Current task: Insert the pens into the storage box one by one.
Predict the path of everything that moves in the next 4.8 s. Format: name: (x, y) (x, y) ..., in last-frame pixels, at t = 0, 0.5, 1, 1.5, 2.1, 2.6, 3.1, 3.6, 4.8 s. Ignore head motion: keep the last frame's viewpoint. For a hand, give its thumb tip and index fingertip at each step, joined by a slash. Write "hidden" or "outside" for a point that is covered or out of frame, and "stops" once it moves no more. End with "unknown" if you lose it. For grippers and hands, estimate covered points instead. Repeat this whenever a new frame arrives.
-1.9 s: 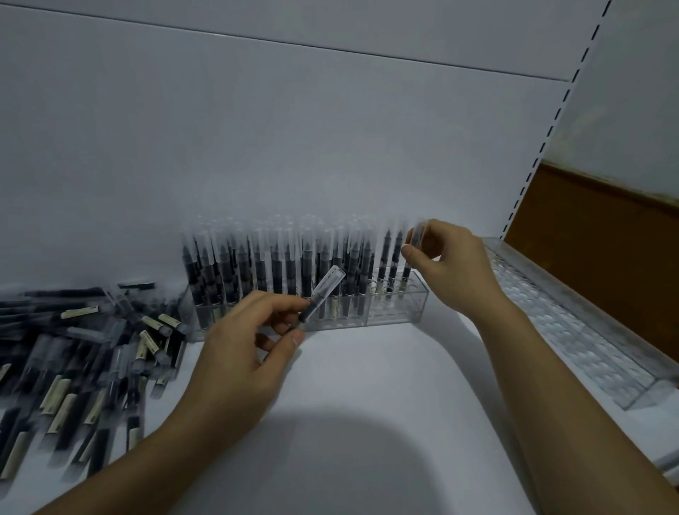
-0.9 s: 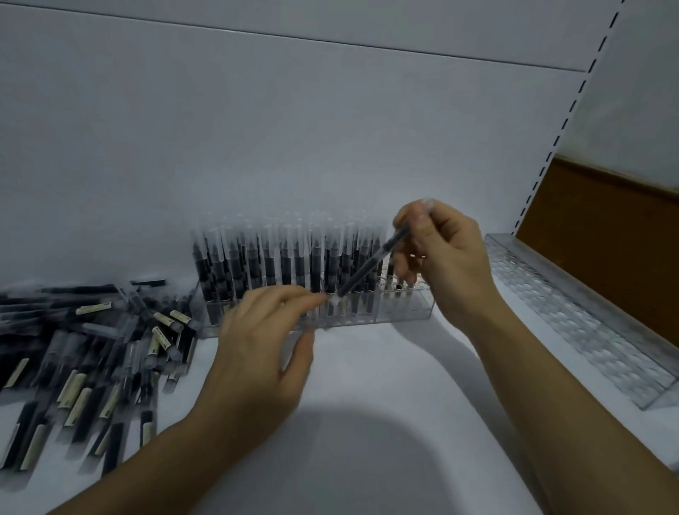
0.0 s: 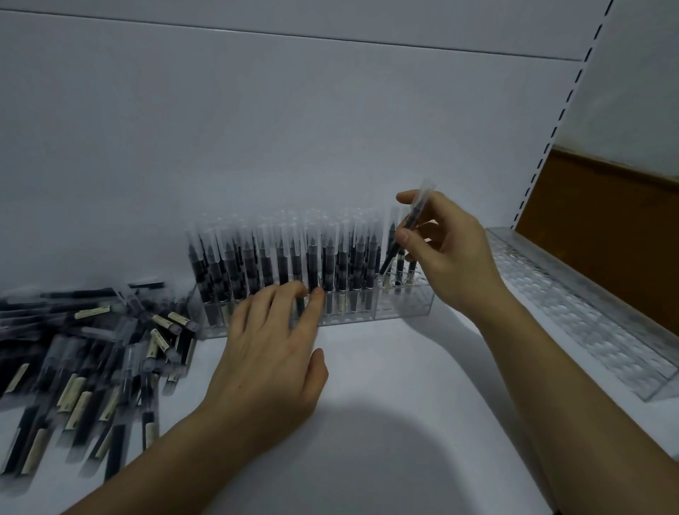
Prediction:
black pen with clear cap: (404, 234) (384, 250) (380, 254) hidden hidden hidden hidden hidden hidden
left hand: (316, 351)/(312, 297) (314, 353)/(311, 298) (314, 354)/(313, 296) (295, 353)/(293, 299) outside outside (28, 367)/outside outside outside
right hand: (398, 231)/(397, 200) (379, 255)/(382, 200) (376, 259)/(378, 208) (352, 265)/(353, 234) (59, 354)/(52, 345) (110, 367)/(89, 370) (103, 366)/(89, 370) (107, 366)/(89, 360) outside

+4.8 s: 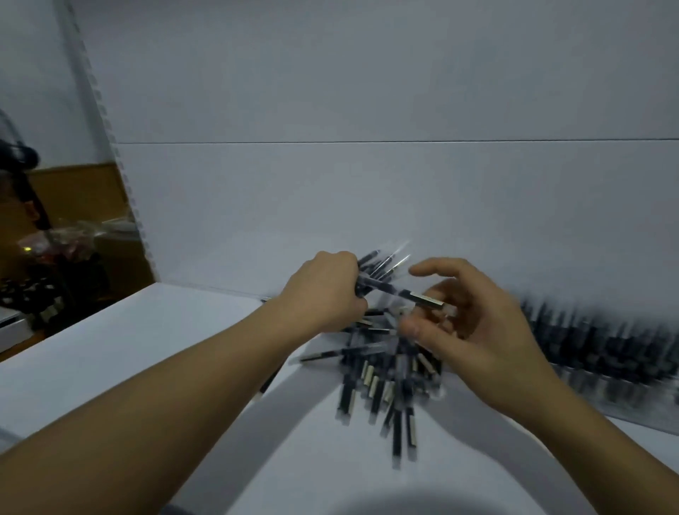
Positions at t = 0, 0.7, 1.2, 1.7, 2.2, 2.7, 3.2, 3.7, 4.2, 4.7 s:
bunch of black pens: (359, 276) (565, 284) (618, 320) (577, 348) (605, 388) (595, 375) (582, 365) (565, 350) (565, 349) (570, 353)
black pen with clear cap: (403, 293) outside outside outside outside outside outside hidden hidden hidden
black pen with clear cap: hidden hidden hidden hidden hidden hidden (660, 371) (648, 355) outside outside
left hand: (354, 295)/(346, 287) (585, 302)/(567, 304) (641, 337)/(655, 342) (620, 371)/(605, 339) (635, 404)/(624, 375) (615, 391)/(630, 391) (621, 390)/(624, 372) (605, 374)/(599, 359) (602, 368)/(598, 362) (609, 375)/(608, 364)
right hand: (403, 325)/(409, 282) outside outside outside outside outside outside outside outside outside

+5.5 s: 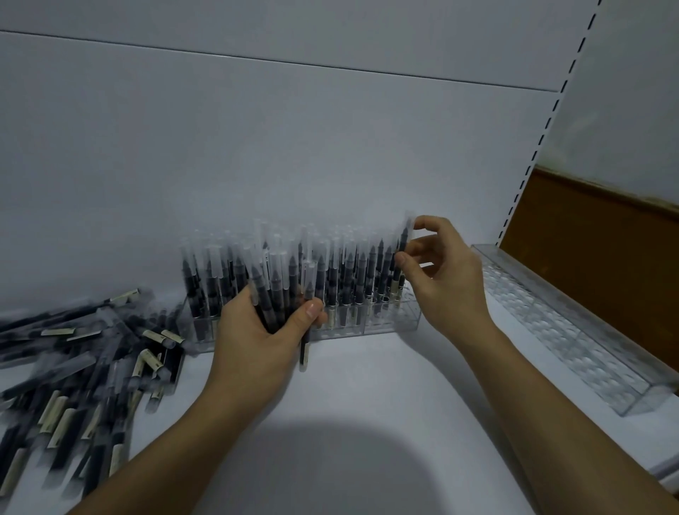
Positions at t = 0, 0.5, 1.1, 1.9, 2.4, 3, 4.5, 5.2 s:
bunch of black pens: (278, 297) (278, 296) (266, 290) (274, 294) (279, 299) (275, 300) (288, 304) (287, 306)
black pen with clear cap: (307, 319) (318, 319) (316, 308) (398, 239) (439, 236) (413, 257) hidden hidden
black pen with clear cap: hidden hidden hidden hidden (321, 293) (327, 296) (418, 239) (396, 257)
left hand: (314, 303)/(309, 294) (317, 311)/(307, 293) (310, 299)/(301, 284) (310, 298)/(306, 291) (315, 308)/(308, 294) (313, 310)/(308, 295) (323, 305)/(317, 321) (314, 316)/(313, 307)
right hand: (398, 253)/(409, 226) (396, 268)/(402, 253) (318, 334)/(336, 313) (386, 256)/(389, 235) (428, 246)/(443, 213) (408, 259)/(415, 242) (434, 223)/(427, 224) (389, 260)/(386, 240)

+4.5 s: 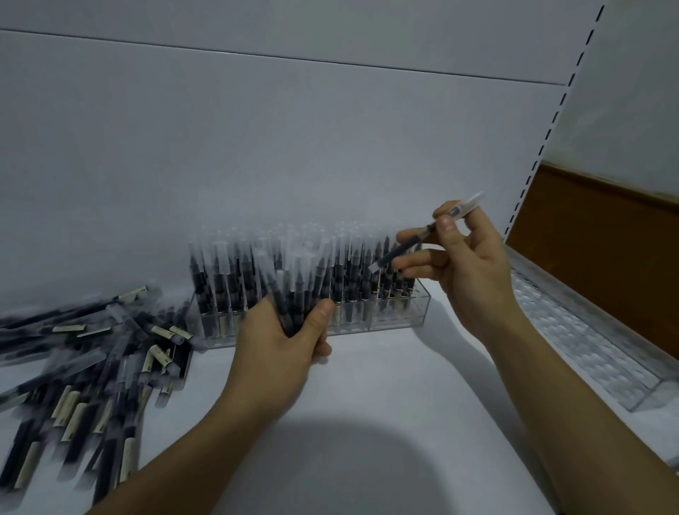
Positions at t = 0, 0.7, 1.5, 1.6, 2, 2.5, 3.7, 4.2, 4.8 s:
bunch of black pens: (295, 299) (294, 302) (280, 298) (279, 297) (283, 298) (293, 301) (281, 298) (280, 296) (293, 300)
black pen with clear cap: (424, 235) (402, 253) (388, 271) hidden hidden hidden hidden hidden hidden
black pen with clear cap: hidden (347, 286) (352, 284) (351, 282) (359, 281) (443, 232) (400, 270) (399, 277) hidden
black pen with clear cap: hidden hidden hidden hidden hidden hidden (331, 290) (330, 289) (362, 273)
left hand: (330, 300)/(324, 316) (320, 312)/(320, 302) (313, 300)/(313, 299) (311, 300)/(312, 298) (317, 298)/(319, 300) (314, 309)/(313, 300) (317, 301)/(311, 291) (315, 302)/(309, 290) (325, 303)/(324, 293)
right hand: (441, 218)/(434, 219) (395, 256)/(392, 235) (378, 283)/(393, 223) (389, 261)/(412, 216) (361, 285)/(363, 270) (449, 222)/(447, 223) (395, 263)/(406, 245) (392, 263)/(411, 256) (374, 267)/(370, 265)

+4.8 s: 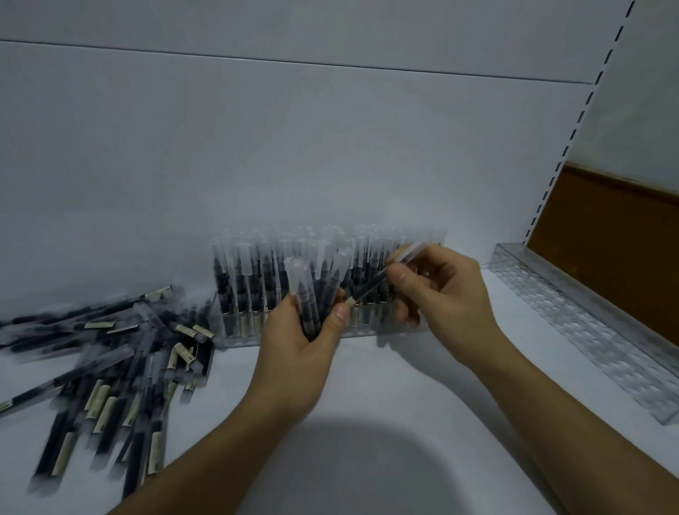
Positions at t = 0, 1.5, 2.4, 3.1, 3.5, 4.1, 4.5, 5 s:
bunch of black pens: (313, 302) (313, 300) (312, 299) (317, 302) (313, 303) (307, 301) (305, 301) (293, 291)
black pen with clear cap: (382, 276) (433, 265) hidden hidden hidden hidden hidden hidden
black pen with clear cap: hidden hidden hidden (455, 242) (487, 234) (450, 263) (446, 267) (436, 282)
left hand: (344, 305)/(343, 295) (336, 306)/(335, 295) (338, 307)/(334, 293) (340, 314)/(346, 311) (347, 306)/(355, 296) (339, 303)/(346, 305) (334, 300)/(340, 303) (319, 287)/(324, 289)
right hand: (394, 269)/(389, 267) (432, 253)/(433, 226) (400, 269)/(416, 249) (479, 221)/(470, 221) (488, 220)/(490, 208) (441, 257)/(446, 233) (436, 264)/(442, 235) (421, 287)/(431, 238)

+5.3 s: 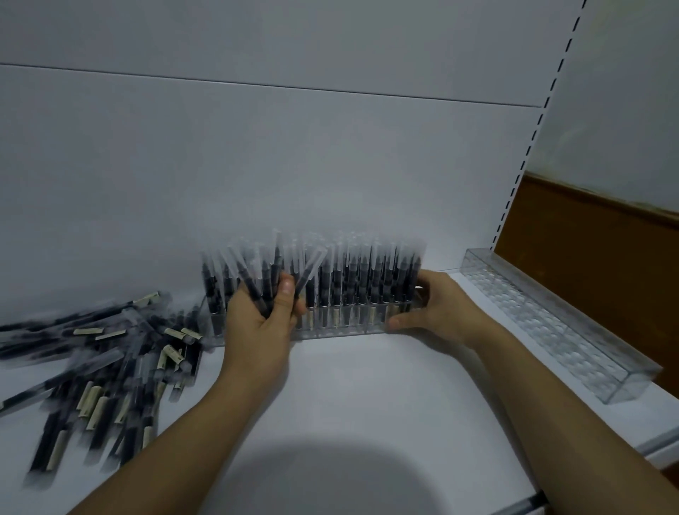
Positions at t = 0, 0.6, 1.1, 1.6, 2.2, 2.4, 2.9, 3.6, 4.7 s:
clear storage box filled with pens: (313, 316) (340, 292) (341, 285) (321, 289) stops
empty clear storage box: (546, 321) (546, 321) (546, 321) (546, 321) (551, 329) (561, 330) (443, 413) (291, 347) (274, 329)
bunch of black pens: (267, 287) (159, 251) (166, 255) (256, 277) (274, 286) (278, 285) (242, 269) (250, 281) (198, 265)
left hand: (287, 278)/(294, 282) (183, 235)/(193, 245) (188, 240)/(200, 256) (278, 281)/(285, 286) (302, 282)/(312, 299) (304, 281)/(314, 297) (277, 260)/(272, 280) (270, 296)/(276, 286) (221, 267)/(226, 271)
right hand: (385, 326)/(387, 288) (421, 296)/(417, 271) (417, 284)/(411, 258) (392, 291)/(399, 261) (514, 305)/(530, 283) (518, 305)/(528, 273) (446, 344)/(431, 299) (344, 318)/(328, 309) (327, 312)/(305, 310)

